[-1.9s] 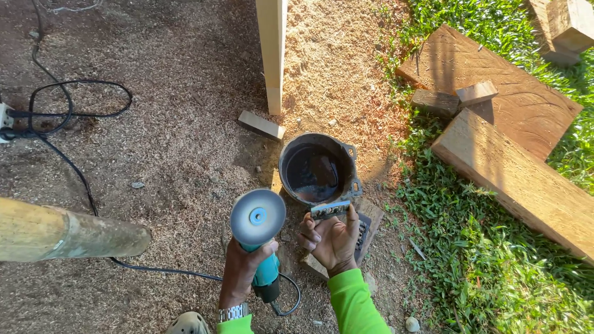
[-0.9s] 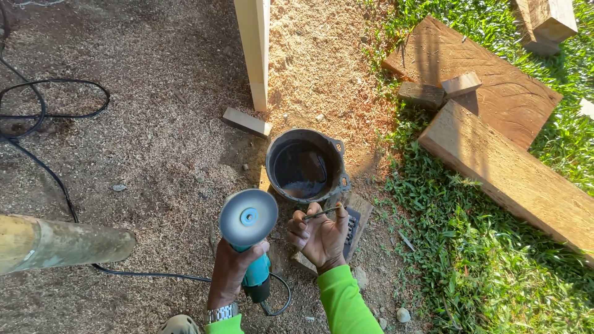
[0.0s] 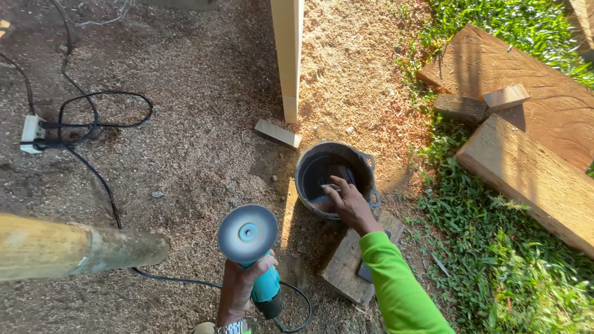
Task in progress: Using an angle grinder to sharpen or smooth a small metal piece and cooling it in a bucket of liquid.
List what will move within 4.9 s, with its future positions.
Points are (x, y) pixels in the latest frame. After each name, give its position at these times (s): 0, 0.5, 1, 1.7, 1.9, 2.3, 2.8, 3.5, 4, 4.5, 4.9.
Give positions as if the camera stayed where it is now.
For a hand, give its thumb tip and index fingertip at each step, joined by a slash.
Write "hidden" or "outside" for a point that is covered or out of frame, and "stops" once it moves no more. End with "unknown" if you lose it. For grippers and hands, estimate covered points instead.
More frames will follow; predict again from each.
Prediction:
teal angle grinder: (255, 258) (251, 255) (257, 256) (269, 253) (270, 255) (271, 255) (273, 255) (279, 255) (278, 254) (282, 246) (281, 245)
slotted metal planer blade: (332, 187) (331, 185) (329, 182) (356, 206) (357, 208) (358, 211) (359, 214) (356, 214) (349, 215) (305, 231) (297, 231)
left hand: (270, 260)/(267, 242) (265, 252)/(260, 237) (272, 254)/(268, 239) (286, 254)/(279, 234) (287, 256)/(279, 235) (289, 257)/(282, 237) (289, 258)/(282, 236) (295, 259)/(290, 240) (293, 257)/(290, 243) (294, 249)/(287, 233) (292, 248)/(281, 226)
right hand: (332, 188)/(333, 177) (330, 195)/(320, 186) (323, 192)/(323, 181) (374, 205)/(344, 197) (375, 207)/(348, 199) (377, 211)/(354, 201) (377, 212)/(353, 210) (376, 213)/(349, 212) (375, 221)/(336, 207) (300, 256)/(320, 209) (287, 257)/(312, 212)

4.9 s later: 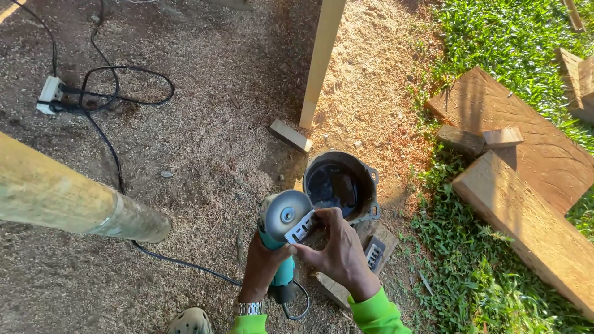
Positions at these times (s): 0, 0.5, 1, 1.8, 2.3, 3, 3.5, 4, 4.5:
slotted metal planer blade: (303, 227) (300, 227) (300, 227) (302, 225) (306, 225) (310, 221) (313, 219) (317, 216) (322, 215)
right hand: (291, 251)/(319, 212) (290, 250)/(317, 215) (288, 250)/(316, 214) (291, 248)/(320, 212) (295, 246)/(322, 211) (298, 241)/(326, 210) (301, 239)/(330, 209) (305, 235)/(334, 208) (308, 232)/(338, 207)

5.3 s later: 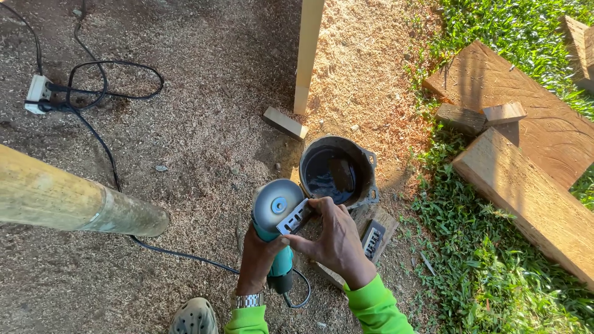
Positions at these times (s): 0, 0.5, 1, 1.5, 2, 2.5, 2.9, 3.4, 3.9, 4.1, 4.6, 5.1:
slotted metal planer blade: (295, 217) (294, 216) (296, 216) (299, 216) (305, 212) (295, 217) (295, 217) (297, 216) (300, 215) (301, 215) (305, 211) (309, 209)
right hand: (285, 242)/(313, 203) (284, 240)/(313, 206) (285, 241)/(315, 206) (290, 237)/(317, 204) (294, 233)/(321, 203) (285, 243)/(313, 206) (284, 241)/(314, 205) (286, 242)/(315, 206) (291, 238)/(317, 204) (292, 236)/(319, 204) (294, 233)/(323, 203) (297, 230)/(326, 201)

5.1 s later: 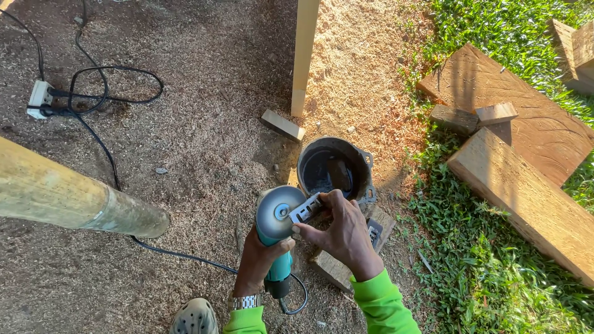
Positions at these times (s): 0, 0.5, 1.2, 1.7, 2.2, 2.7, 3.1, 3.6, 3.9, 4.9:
slotted metal planer blade: (307, 209) (311, 205) (358, 207) (354, 217) (353, 215) (352, 217) (349, 221) (348, 223) (347, 222) (341, 219)
right hand: (296, 230)/(324, 201) (300, 224)/(327, 195) (382, 209)/(347, 199) (379, 215)/(345, 209) (374, 211)/(346, 206) (370, 214)/(346, 214) (366, 217)/(343, 221) (366, 216)/(343, 222) (366, 216)/(343, 221) (365, 217)/(334, 214)

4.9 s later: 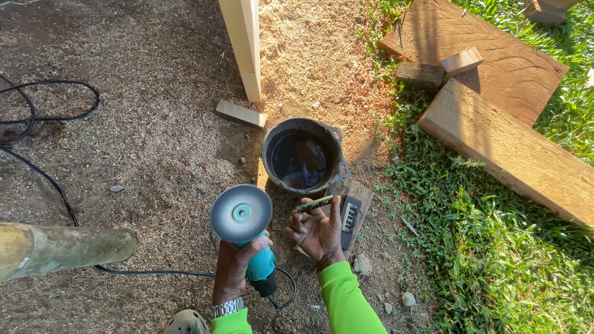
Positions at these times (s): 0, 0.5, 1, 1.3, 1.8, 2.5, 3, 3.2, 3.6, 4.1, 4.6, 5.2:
teal angle grinder: (250, 238) (251, 238) (238, 239) (231, 239) (231, 235) (237, 236) (243, 238) (243, 236) (233, 239) (234, 237) (248, 237) (250, 234)
slotted metal planer blade: (315, 204) (314, 196) (316, 170) (313, 167) (310, 162) (306, 156) (324, 163) (301, 167) (306, 160) (312, 152) (326, 173) (263, 215)
left hand: (264, 241)/(261, 221) (264, 240)/(262, 223) (252, 239)/(247, 221) (245, 236)/(242, 220) (245, 232)/(242, 218) (250, 234)/(249, 221) (259, 239)/(254, 225) (258, 236)/(253, 221) (248, 235)/(243, 222) (247, 234)/(245, 223) (261, 235)/(253, 221) (258, 234)/(249, 218)
right hand: (339, 197)/(306, 200) (335, 194)/(307, 192) (323, 170)/(313, 168) (295, 185)/(298, 167) (307, 175)/(297, 169) (301, 165)/(312, 148) (331, 155)/(319, 166) (298, 173)/(311, 158) (297, 171)/(294, 152) (308, 165)/(320, 149) (321, 179)/(333, 169) (257, 240)/(279, 194)

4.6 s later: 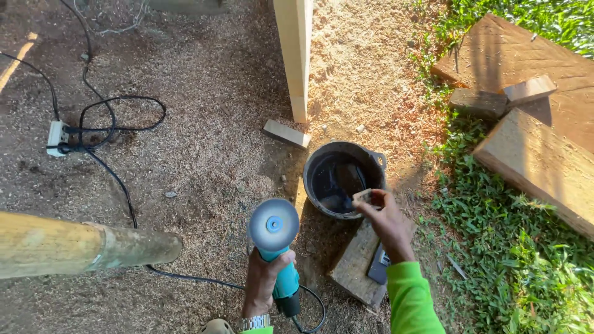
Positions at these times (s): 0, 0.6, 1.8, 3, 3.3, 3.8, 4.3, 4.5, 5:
slotted metal planer blade: (363, 196) (295, 233) (290, 234) (293, 234) (295, 233) (298, 229) (303, 226) (304, 224) (310, 222)
right hand: (357, 203)/(370, 192) (287, 258)/(312, 214) (280, 259)/(308, 219) (282, 257)/(310, 217) (282, 256)/(311, 216) (286, 252)/(315, 215) (292, 247)/(320, 214) (294, 245)/(322, 212) (298, 242)/(325, 210)

